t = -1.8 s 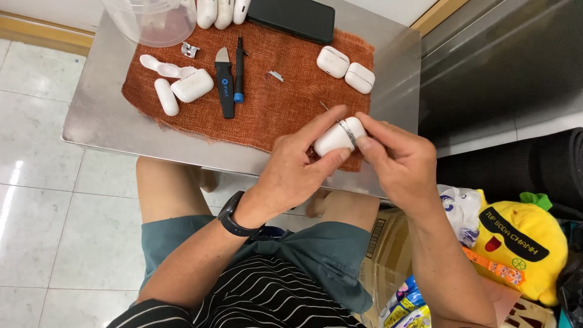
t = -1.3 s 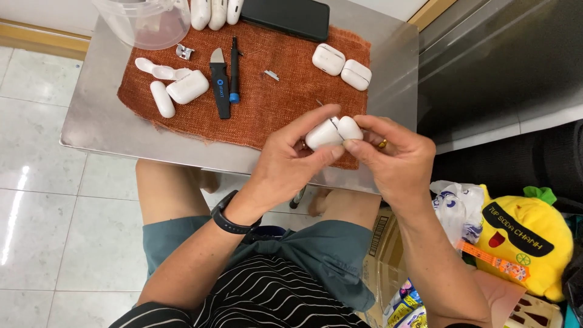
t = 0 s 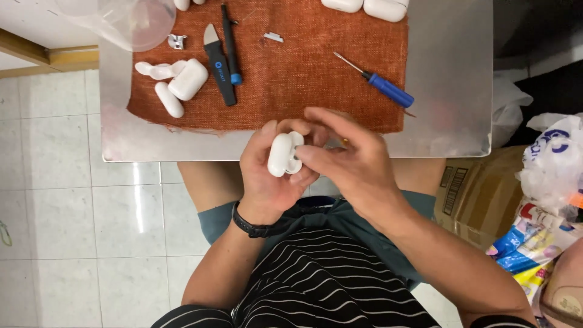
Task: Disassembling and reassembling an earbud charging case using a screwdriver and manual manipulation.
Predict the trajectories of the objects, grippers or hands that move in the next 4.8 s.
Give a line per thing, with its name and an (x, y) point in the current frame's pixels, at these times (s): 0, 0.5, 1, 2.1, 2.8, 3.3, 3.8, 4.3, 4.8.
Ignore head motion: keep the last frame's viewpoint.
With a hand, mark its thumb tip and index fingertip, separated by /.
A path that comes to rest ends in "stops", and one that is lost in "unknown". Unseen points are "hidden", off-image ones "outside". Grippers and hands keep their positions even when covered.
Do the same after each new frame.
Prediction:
white earbud case body: (293, 153) (304, 150) (325, 79) (340, 69) (344, 69) (334, 97) (326, 109) (322, 108) (328, 100)
white earbud case lid: (280, 155) (290, 138) (314, 72) (307, 69) (316, 70) (299, 72) (305, 84) (295, 85) (301, 76)
left hand: (275, 126)/(308, 132) (281, 104)/(321, 133) (305, 44)/(320, 56) (305, 61)/(312, 44) (322, 77)/(320, 46) (333, 78)/(335, 71) (334, 104)/(333, 100) (321, 102)/(313, 108) (327, 102)/(307, 105)
right hand: (299, 153)/(306, 111) (301, 149)/(305, 106) (311, 92)/(324, 55) (338, 83)/(345, 47) (351, 84)/(352, 50) (353, 88)/(333, 74) (337, 99)/(321, 80) (314, 122)/(316, 85) (317, 115)/(314, 97)

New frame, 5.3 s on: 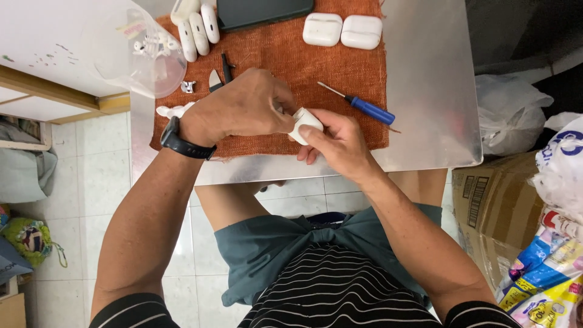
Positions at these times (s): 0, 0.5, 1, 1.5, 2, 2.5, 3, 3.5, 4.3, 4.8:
white earbud case body: (307, 126) (316, 107) (327, 108) (328, 115) (323, 120) (318, 119) (311, 121) (313, 122) (312, 118) (310, 128)
white earbud case lid: (280, 102) (283, 94) (292, 98) (299, 109) (298, 118) (300, 118) (285, 116) (291, 119) (296, 110) (289, 120)
left hand: (307, 124)/(292, 125) (276, 100)/(290, 76) (298, 107)/(295, 81) (307, 104)/(300, 70) (303, 110)/(298, 91) (300, 103)/(294, 105) (292, 103)/(293, 109) (290, 111)/(294, 103) (296, 107)/(297, 107) (296, 138)/(301, 112)
right hand: (301, 134)/(295, 119) (329, 115)/(318, 89) (327, 130)/(328, 85) (324, 138)/(329, 89) (311, 144)/(324, 97) (311, 144)/(326, 100) (307, 144)/(319, 106) (307, 145)/(321, 107) (309, 141)/(319, 104) (301, 143)/(315, 111)

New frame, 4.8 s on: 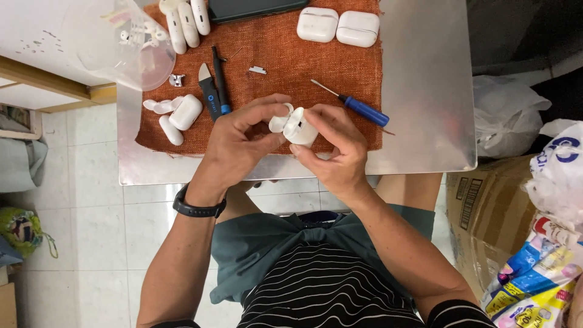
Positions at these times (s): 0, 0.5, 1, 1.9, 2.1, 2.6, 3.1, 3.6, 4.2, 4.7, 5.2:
white earbud case body: (301, 128) (301, 133) (302, 136) (296, 143) (295, 143) (297, 126) (291, 131) (294, 129) (295, 126) (300, 128) (295, 123)
white earbud case lid: (280, 119) (277, 130) (280, 141) (277, 144) (276, 142) (281, 120) (274, 120) (278, 120) (279, 114) (284, 116) (280, 107)
left hand: (286, 139)/(292, 111) (288, 143)/(282, 120) (284, 137)/(289, 132) (271, 141)/(285, 138) (273, 139)/(292, 139) (284, 138)/(271, 106) (277, 135)/(270, 106) (283, 139)/(274, 108) (278, 122)/(270, 97) (288, 128)/(280, 98) (273, 113)/(273, 91)
right hand: (291, 144)/(306, 111) (303, 151)/(308, 118) (302, 153)/(303, 119) (294, 164)/(299, 130) (293, 166)/(298, 132) (285, 139)/(297, 104) (289, 137)/(288, 110) (289, 138)/(291, 112) (291, 130)/(292, 105) (293, 133)/(293, 108) (301, 125)/(290, 102)

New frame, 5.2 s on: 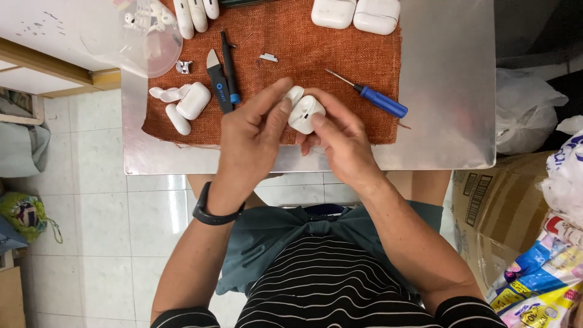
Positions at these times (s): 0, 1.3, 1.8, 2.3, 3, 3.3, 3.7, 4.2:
white earbud case body: (307, 115) (315, 131) (313, 130) (310, 121) (314, 115) (304, 123) stops
white earbud case lid: (293, 97) (297, 131) (294, 134) (288, 126) (300, 101) (294, 99) stops
left hand: (285, 104)/(286, 80) (296, 150)/(292, 120) (289, 140)/(293, 119) (294, 137)/(294, 116) (309, 112)/(312, 112) (298, 110)/(302, 123) (296, 108)/(306, 126) (302, 108)/(307, 123)
right hand: (314, 117)/(302, 92) (312, 133)/(297, 111) (302, 148)/(306, 104) (304, 136)/(306, 97) (316, 103)/(311, 100) (314, 100)/(309, 127) (319, 90)/(302, 131) (307, 103)/(305, 127)

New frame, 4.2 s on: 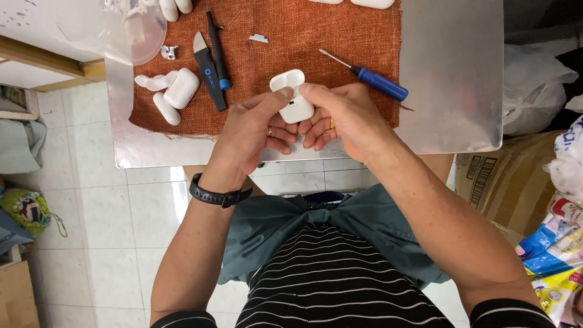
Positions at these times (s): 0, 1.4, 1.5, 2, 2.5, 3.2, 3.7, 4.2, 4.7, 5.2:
white earbud case body: (296, 106) (261, 111) (265, 115) (271, 121) (261, 97) (267, 107) (268, 100) (264, 114) (391, 80) (339, 103)
white earbud case lid: (287, 80) (239, 81) (240, 87) (253, 98) (245, 77) (258, 93) (258, 85) (296, 95) (296, 95) (285, 82)
left hand: (294, 93)/(300, 109) (238, 90)/(281, 82) (235, 98)/(277, 87) (266, 138)/(258, 106) (262, 108)/(259, 89) (248, 108)/(249, 80) (258, 100)/(257, 85) (235, 93)/(246, 82) (244, 95)/(256, 83) (284, 88)/(297, 66)
right hand: (298, 87)/(298, 113) (276, 151)/(289, 98) (277, 150)/(289, 95) (290, 91)/(281, 125) (262, 75)/(265, 108) (262, 106)/(260, 95) (267, 100)/(267, 90) (263, 119)/(263, 112) (383, 98)/(389, 60) (328, 118)/(335, 89)

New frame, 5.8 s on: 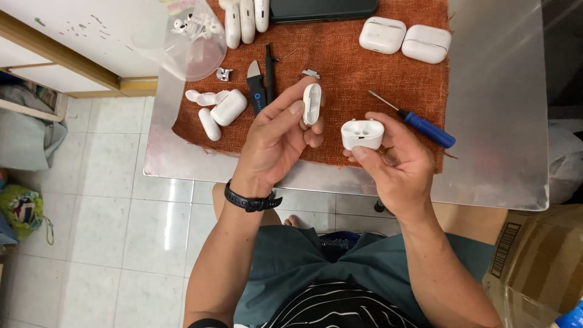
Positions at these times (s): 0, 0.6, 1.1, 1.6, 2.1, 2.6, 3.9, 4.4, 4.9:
white earbud case body: (363, 135) (377, 140) (356, 145) (372, 163) (375, 150) (377, 142) (364, 140) (375, 136) (393, 122)
white earbud case lid: (312, 104) (283, 106) (311, 138) (351, 159) (361, 151) (362, 142) (343, 136) (352, 127) (372, 112)
left hand: (299, 108)/(313, 80) (279, 117)/(276, 90) (312, 135)/(314, 120) (354, 147)/(358, 146) (365, 138)/(367, 142) (358, 123)/(360, 132) (344, 112)/(346, 129) (323, 100)/(324, 108) (284, 137)/(287, 148)
right hand: (356, 152)/(369, 119) (363, 151)/(382, 129) (361, 157)/(358, 126) (389, 152)/(361, 142) (390, 133)/(366, 132) (386, 127)/(363, 124) (379, 122)/(355, 120) (393, 119)/(371, 115) (413, 108)/(390, 103)

